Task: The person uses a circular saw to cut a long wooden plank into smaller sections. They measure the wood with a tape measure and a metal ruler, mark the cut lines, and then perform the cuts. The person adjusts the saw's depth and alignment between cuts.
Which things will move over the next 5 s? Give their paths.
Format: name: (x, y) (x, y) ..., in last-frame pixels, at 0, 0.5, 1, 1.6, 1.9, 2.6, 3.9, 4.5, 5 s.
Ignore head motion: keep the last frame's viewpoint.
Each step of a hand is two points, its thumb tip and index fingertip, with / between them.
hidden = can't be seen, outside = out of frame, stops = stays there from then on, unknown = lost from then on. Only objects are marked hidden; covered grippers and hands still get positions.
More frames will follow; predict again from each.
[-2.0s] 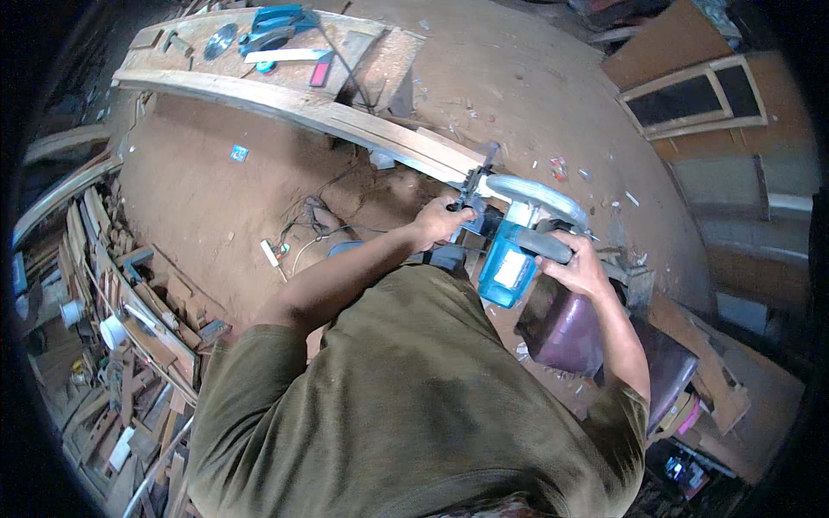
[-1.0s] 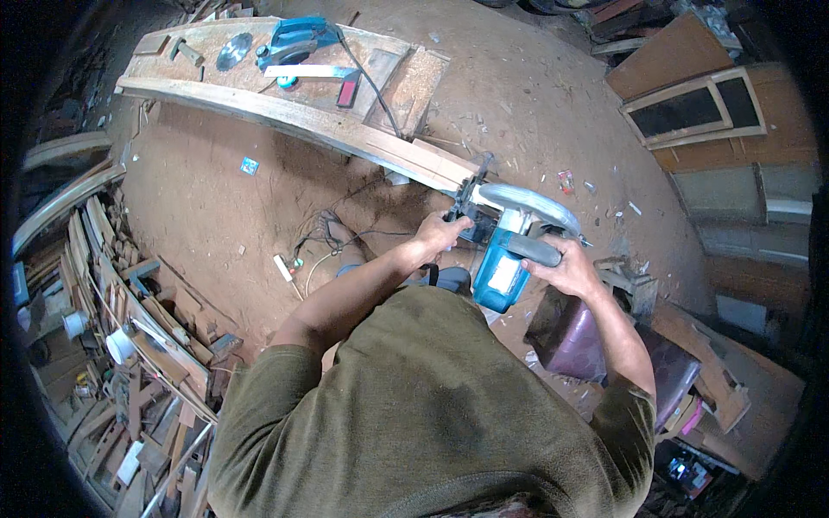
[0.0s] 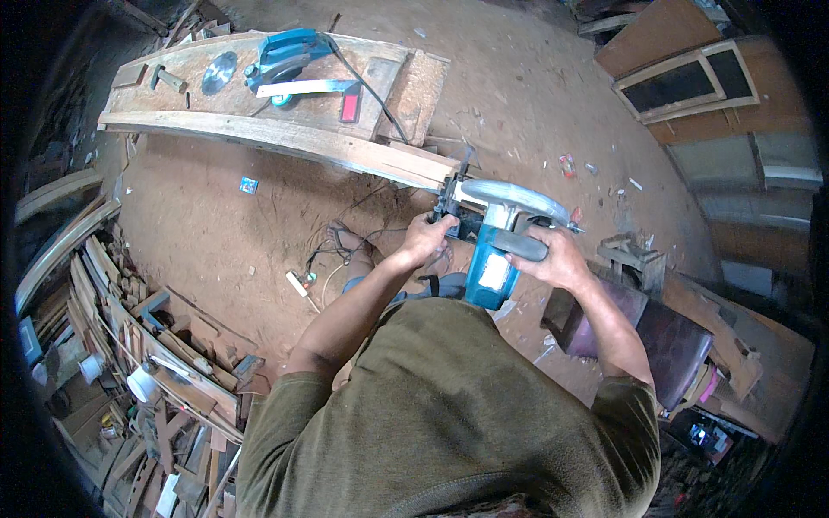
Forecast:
blue circular saw: (500, 227) (494, 228) (492, 226) (465, 219) (448, 212) (422, 203) (349, 180) (318, 169) (290, 162)
left hand: (454, 220)/(451, 228) (445, 218)/(441, 227) (443, 215)/(440, 225) (413, 208)/(408, 219) (396, 203)/(396, 213) (377, 194)/(380, 206) (314, 176)/(322, 183) (292, 170)/(301, 178) (271, 164)/(280, 173)
right hand: (514, 260)/(524, 246) (507, 261)/(521, 247) (502, 262)/(521, 242) (473, 255)/(495, 236) (450, 250)/(472, 227) (424, 241)/(446, 223) (332, 209)/(355, 194) (293, 194)/(316, 180) (258, 185)/(282, 169)

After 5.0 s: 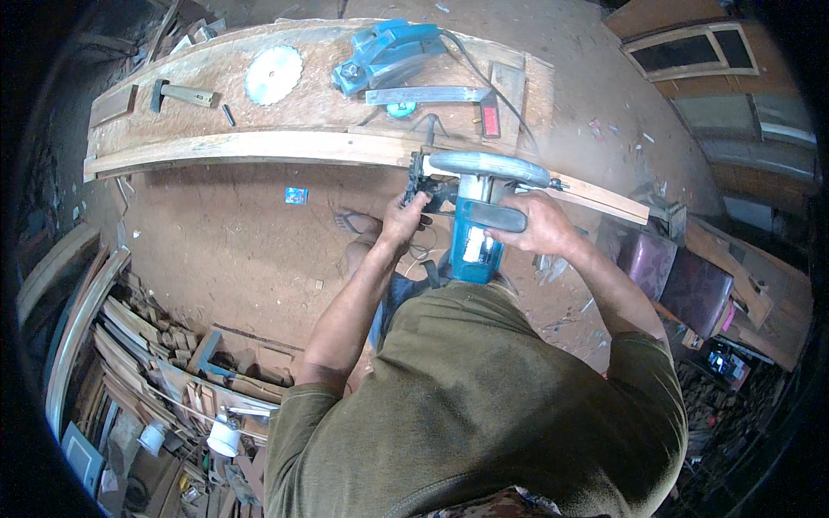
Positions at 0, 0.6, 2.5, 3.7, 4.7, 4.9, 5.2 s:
blue circular saw: (477, 201) (454, 191) (359, 182) (295, 175) (251, 177) (241, 176) (231, 175)
left hand: (424, 194)/(429, 200) (406, 188)/(408, 195) (327, 182)/(334, 187) (272, 177)/(282, 183) (239, 178)/(247, 184) (232, 179)/(240, 183) (221, 176)/(228, 180)
right hand: (493, 236)/(503, 219) (467, 225)/(476, 208) (354, 209)/(362, 195) (282, 201)/(290, 187) (235, 204)/(242, 188) (224, 203)/(230, 185) (215, 200)/(220, 183)

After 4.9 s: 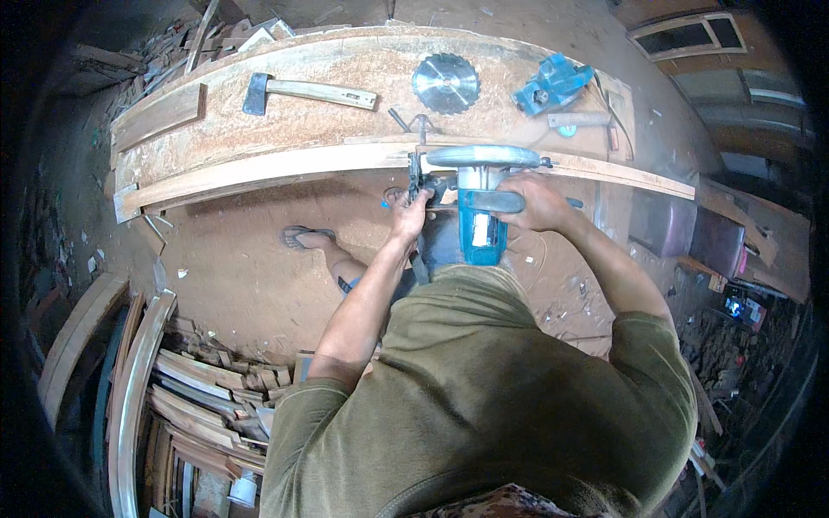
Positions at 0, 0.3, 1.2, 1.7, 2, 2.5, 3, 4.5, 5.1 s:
blue circular saw: (475, 189) (462, 188) (404, 189) (373, 192) (356, 191) (329, 192) (316, 187) (246, 197) (221, 201)
left hand: (429, 191)/(433, 195) (412, 189)/(416, 193) (361, 194)/(365, 195) (335, 196)/(340, 197) (324, 195)/(330, 197) (303, 197)/(308, 199) (293, 192)/(300, 198) (235, 201)/(242, 206) (213, 204)/(220, 207)
right hand: (500, 218)/(499, 200) (482, 216)/(481, 198) (417, 217)/(421, 199) (383, 221)/(387, 205) (367, 219)/(369, 205) (331, 220)/(337, 205) (313, 214)/(323, 198) (244, 220)/(250, 204) (209, 226)/(214, 212)

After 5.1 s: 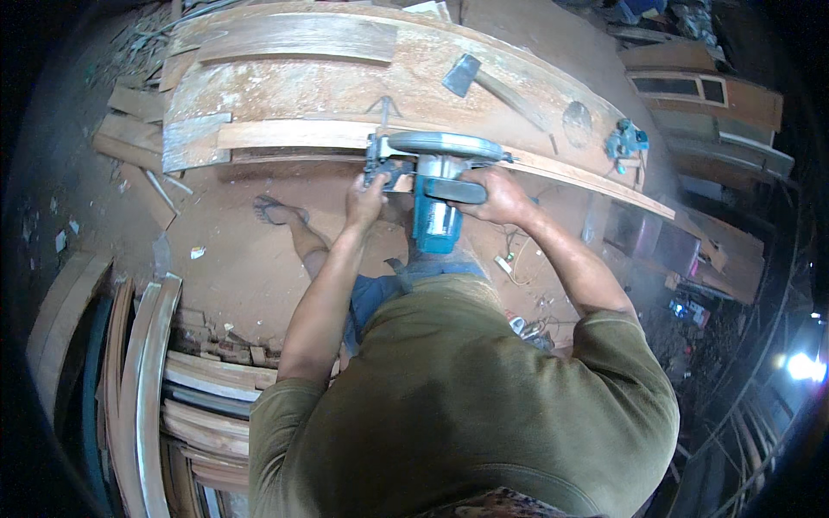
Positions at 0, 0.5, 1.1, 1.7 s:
blue circular saw: (438, 177) (405, 175) (363, 168) (336, 160)
left hand: (386, 174)/(385, 179) (354, 173)/(355, 177) (319, 170)/(320, 178) (298, 164)/(301, 170)
right hand: (458, 206)/(461, 191) (421, 203)/(423, 188) (377, 198)/(386, 184) (338, 188)/(349, 174)

